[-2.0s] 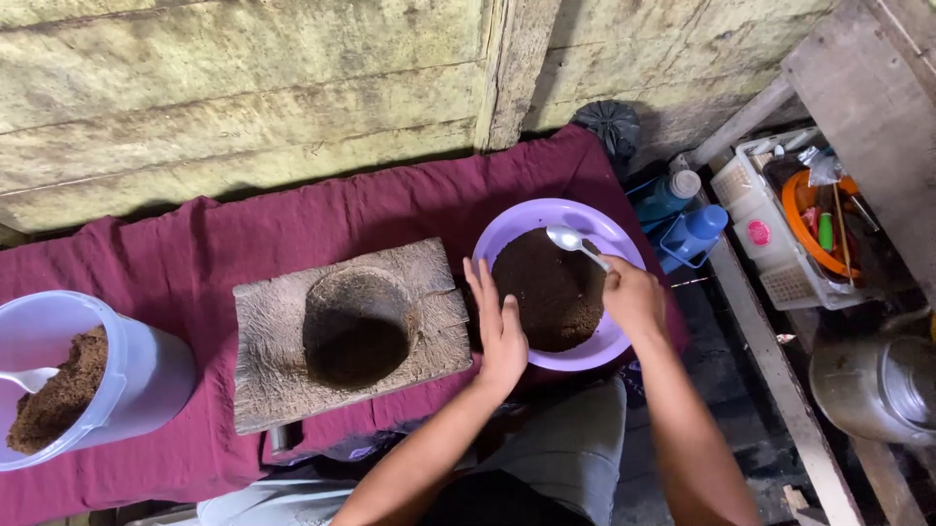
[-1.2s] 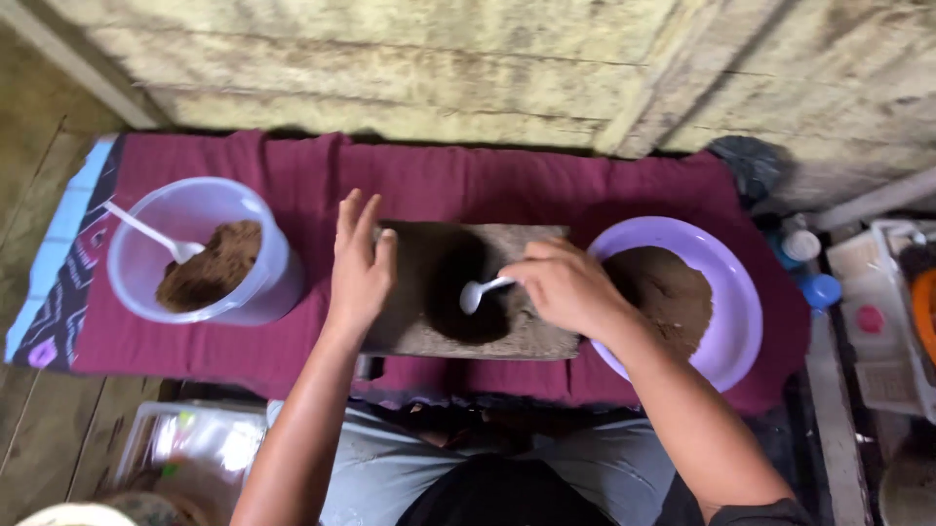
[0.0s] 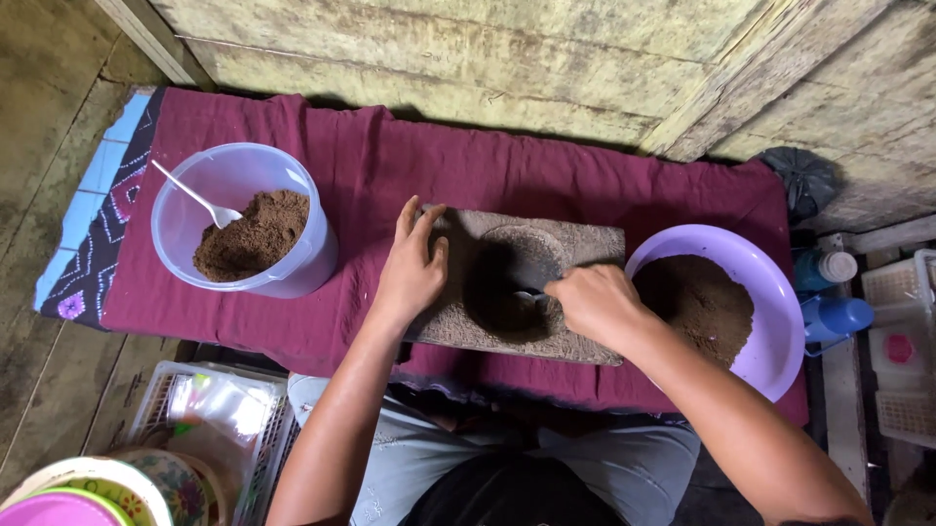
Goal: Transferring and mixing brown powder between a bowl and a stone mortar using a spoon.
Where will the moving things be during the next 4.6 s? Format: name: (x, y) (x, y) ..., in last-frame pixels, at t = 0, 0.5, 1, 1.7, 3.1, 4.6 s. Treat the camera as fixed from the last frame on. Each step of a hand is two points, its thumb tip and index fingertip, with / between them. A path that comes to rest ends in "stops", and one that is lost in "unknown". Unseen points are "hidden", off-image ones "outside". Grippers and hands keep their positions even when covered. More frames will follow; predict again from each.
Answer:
metal spoon: (544, 297) (549, 321) (548, 287) (703, 283) (721, 289) (745, 273)
left hand: (444, 245)/(446, 209) (443, 248)/(446, 210) (433, 233)/(447, 206) (581, 236)/(628, 225) (639, 330)/(675, 288) (645, 251)/(643, 193)
right hand: (574, 298)/(555, 300) (581, 315)/(557, 323) (592, 277)/(564, 283) (759, 282)/(723, 279) (740, 319)/(717, 291) (778, 302)/(763, 282)

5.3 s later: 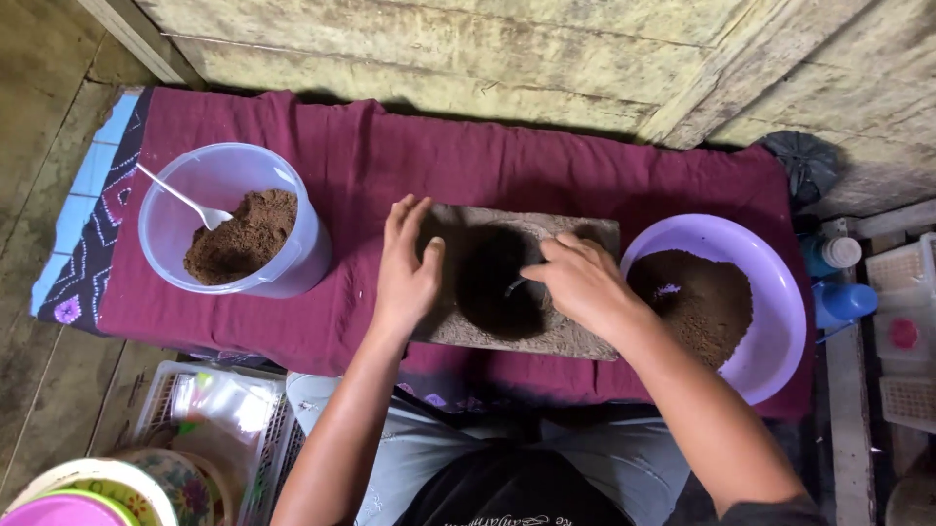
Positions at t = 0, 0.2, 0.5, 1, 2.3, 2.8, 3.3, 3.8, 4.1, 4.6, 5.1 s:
metal spoon: (524, 281) (508, 301) (513, 281) (535, 264) (575, 277) (752, 291) (735, 325) (761, 296) (690, 303) (722, 317) (763, 301)
left hand: (440, 244)/(431, 202) (443, 247)/(435, 204) (442, 245)/(436, 205) (441, 246)/(437, 206) (467, 248)/(473, 211) (671, 293)/(673, 241) (673, 333)/(678, 279) (648, 321)/(673, 279) (633, 320)/(672, 287) (639, 325)/(681, 298) (637, 324)/(678, 298)
right hand: (548, 264)/(532, 264) (537, 300)/(513, 302) (537, 284)/(517, 281) (564, 265)/(542, 256) (620, 271)/(590, 272) (797, 315)/(765, 295) (769, 346)/(749, 334) (775, 328)/(773, 306) (704, 331)/(692, 306) (735, 344)/(720, 341) (772, 335)/(763, 313)

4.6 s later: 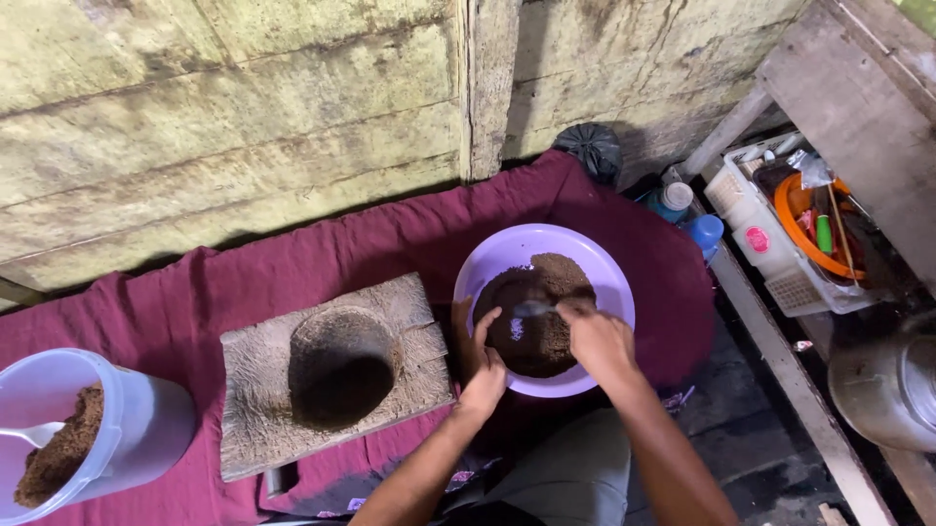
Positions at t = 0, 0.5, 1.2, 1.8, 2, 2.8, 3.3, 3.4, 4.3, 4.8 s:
metal spoon: (554, 308) (579, 280) (544, 332) (565, 300) (568, 290) (353, 398) (337, 343) (356, 345) (389, 344) (394, 341)
left hand: (483, 349)/(501, 311) (483, 348)/(500, 311) (484, 348)/(500, 311) (483, 347)/(495, 307) (500, 336)/(494, 291) (235, 382)/(213, 348) (253, 379)/(235, 343) (252, 380)/(234, 344) (245, 380)/(230, 344) (242, 382)/(227, 346)
right hand: (571, 327)/(565, 329) (595, 306)/(587, 289) (582, 336)/(552, 327) (585, 322)/(577, 303) (593, 314)/(577, 295) (364, 382)/(365, 392) (355, 333)/(345, 339) (367, 340)/(361, 344) (407, 346)/(396, 345) (420, 346)/(402, 346)

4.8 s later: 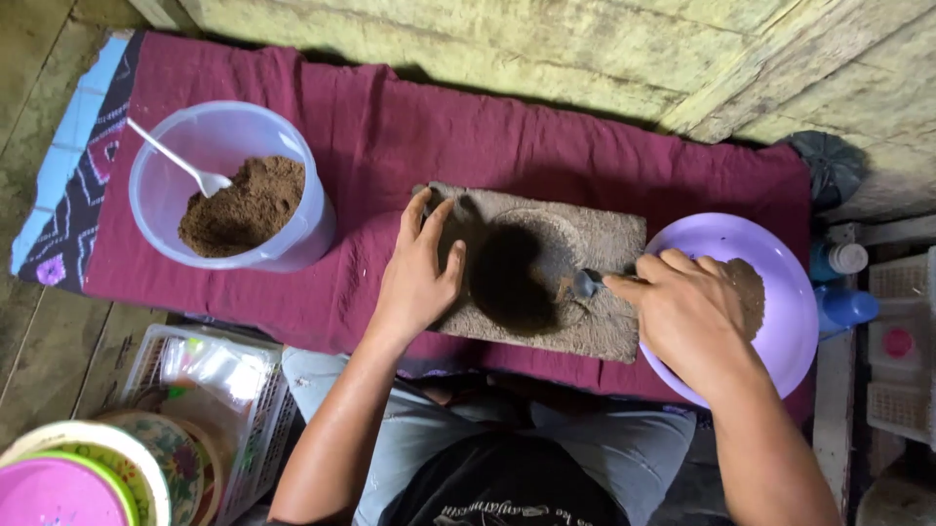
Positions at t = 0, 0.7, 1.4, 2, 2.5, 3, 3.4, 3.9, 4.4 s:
metal spoon: (608, 281) (594, 284) hidden hidden hidden (539, 284) (544, 283) (537, 269) (545, 245)
right hand: (639, 300)/(613, 289) (630, 296)/(603, 294) (595, 247)/(589, 244) (531, 306)/(526, 302) (513, 265)/(516, 267) (567, 285)/(547, 284) (574, 289)/(552, 280) (560, 268)/(547, 266) (581, 254)/(556, 246)

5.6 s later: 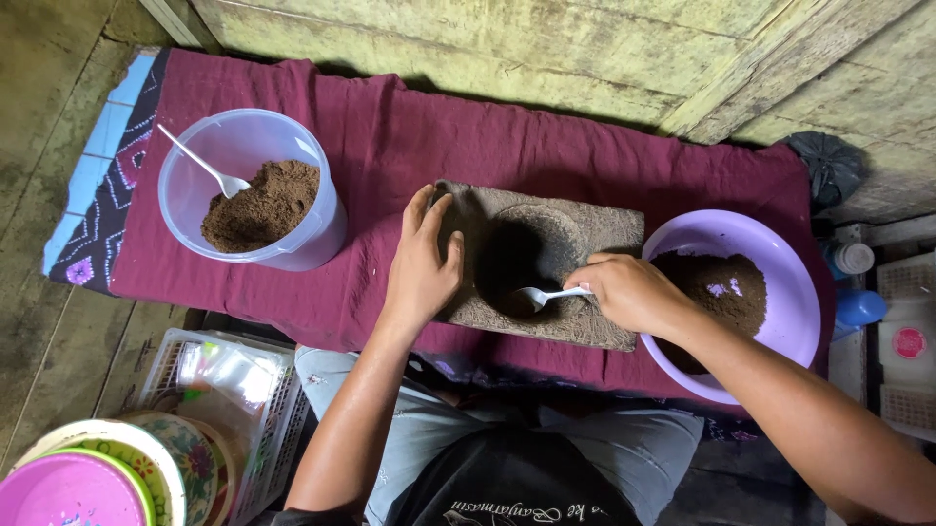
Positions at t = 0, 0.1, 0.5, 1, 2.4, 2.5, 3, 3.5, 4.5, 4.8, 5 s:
metal spoon: (557, 294) (558, 293) (560, 265) (655, 229) (752, 311) (796, 298) (765, 307) (795, 262) (534, 251) (542, 265) (541, 256)
left hand: (459, 239)/(451, 198) (454, 238)/(452, 197) (449, 228)/(466, 194) (538, 199)/(579, 176) (681, 278)/(706, 268) (674, 283)/(711, 268) (686, 275)/(702, 252) (736, 239)/(755, 188) (473, 203)/(472, 188) stops
right hand: (590, 282)/(569, 292) (590, 282)/(570, 293) (598, 249)/(577, 263) (688, 210)/(662, 216) (765, 341)/(752, 322) (798, 338)/(787, 317) (785, 337)/(764, 315) (815, 294)/(803, 273) (560, 253)/(548, 255) (564, 260)/(551, 267) (566, 252)/(552, 254)

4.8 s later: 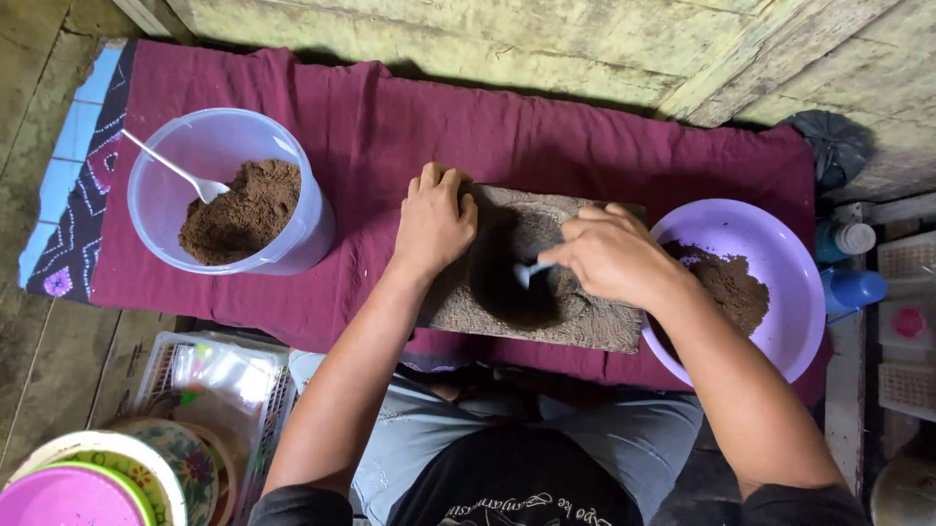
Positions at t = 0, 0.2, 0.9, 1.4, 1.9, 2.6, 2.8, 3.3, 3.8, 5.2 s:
metal spoon: (540, 267) (539, 258) (551, 261) (556, 292) (589, 258) (755, 306) (711, 303) (759, 296) (737, 306) (737, 306)
left hand: (466, 202)/(463, 186) (466, 202)/(464, 186) (467, 203)/(465, 188) (468, 203)/(466, 187) (479, 198)/(495, 159) (720, 317)/(743, 267) (683, 318)/(714, 272) (707, 300)/(720, 254) (595, 255)/(628, 189) (453, 221)/(453, 175)
right hand: (563, 261)/(549, 267) (565, 252)/(550, 253) (588, 261)/(571, 261) (600, 284)/(573, 291) (648, 246)/(617, 248) (789, 335)/(786, 324) (746, 321)/(732, 316) (785, 320)/(788, 300) (685, 279)/(705, 238) (596, 251)/(614, 194)

